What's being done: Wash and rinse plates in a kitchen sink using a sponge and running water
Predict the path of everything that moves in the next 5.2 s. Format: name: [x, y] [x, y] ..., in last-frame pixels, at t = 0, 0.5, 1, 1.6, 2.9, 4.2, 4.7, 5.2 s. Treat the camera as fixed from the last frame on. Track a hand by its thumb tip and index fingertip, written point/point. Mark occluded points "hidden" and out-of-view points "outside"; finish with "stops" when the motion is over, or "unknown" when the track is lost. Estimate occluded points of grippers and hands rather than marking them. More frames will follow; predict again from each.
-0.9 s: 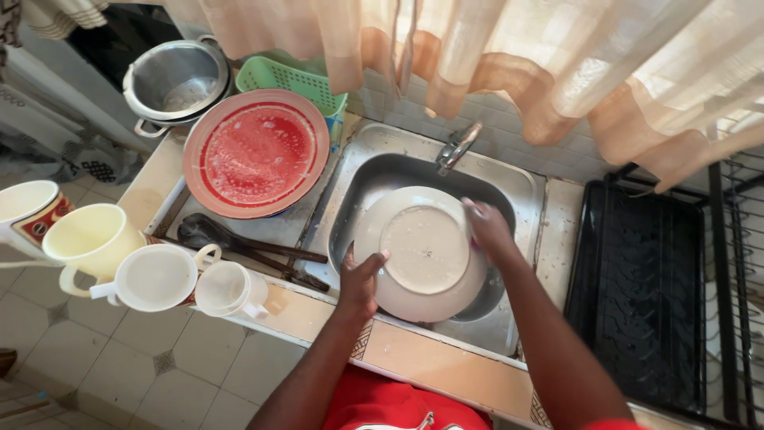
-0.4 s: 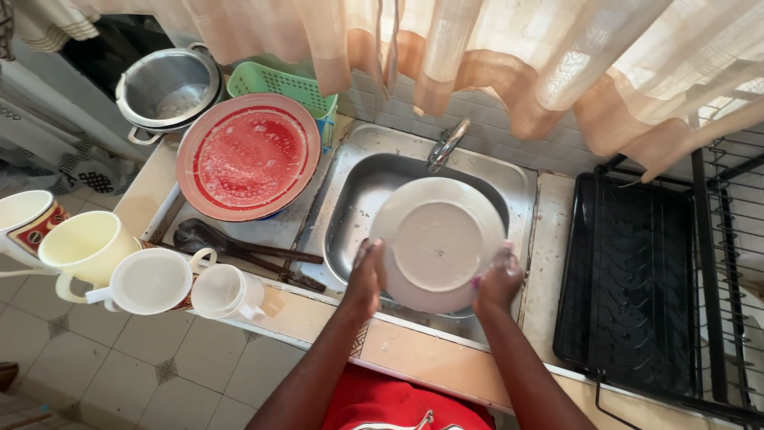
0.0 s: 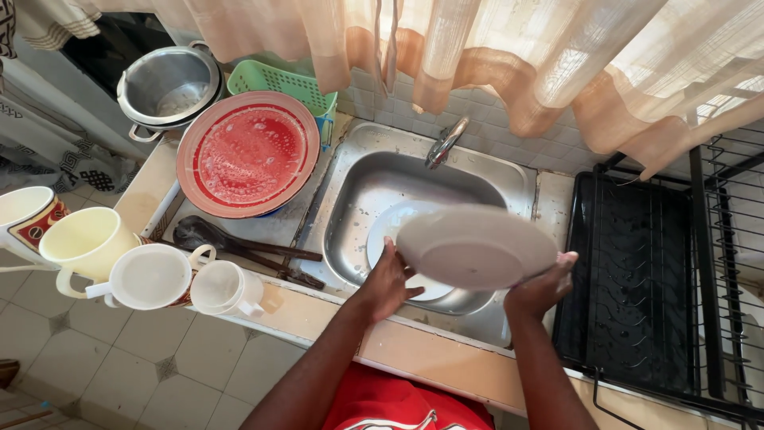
red plate with pink rim and pale underside: [477, 247] [439, 267] [427, 256] [426, 250] [435, 256] [442, 260] [426, 251] [443, 263]
soapy purple sponge: [488, 272] [503, 254] [481, 262] [467, 219] [405, 202] [382, 229] [467, 255] [394, 256]
left hand: [383, 235]/[417, 235] [387, 260]/[397, 244] [385, 270]/[389, 250] [390, 286]/[391, 251] [395, 295]/[398, 264] [399, 295]/[403, 263] [392, 280]/[390, 245] [389, 258]/[399, 244]
right hand: [567, 248]/[533, 249] [517, 249]/[496, 267] [462, 260]/[477, 257] [472, 238]/[459, 219] [406, 215]/[398, 210] [393, 244]/[385, 242] [465, 271]/[461, 268] [395, 258]/[387, 252]

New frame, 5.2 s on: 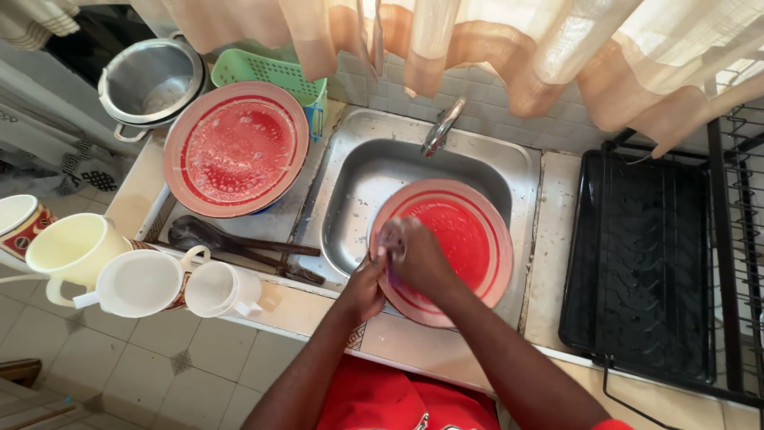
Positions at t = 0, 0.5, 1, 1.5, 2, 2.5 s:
red plate with pink rim and pale underside: [443, 252] [439, 248] [430, 241] [440, 257] [411, 262] [354, 244]
soapy purple sponge: [392, 247] [385, 279] [464, 275] [395, 229] [441, 231] [449, 247]
left hand: [386, 250]/[397, 234] [369, 242]/[395, 226] [363, 241]/[387, 228] [370, 243]/[400, 230] [349, 261]/[368, 248] [272, 266]/[287, 241]
right hand: [392, 249]/[384, 243] [380, 262]/[372, 251] [473, 284]/[456, 276] [393, 246]/[390, 228] [436, 221]/[434, 210] [448, 214]/[448, 221]

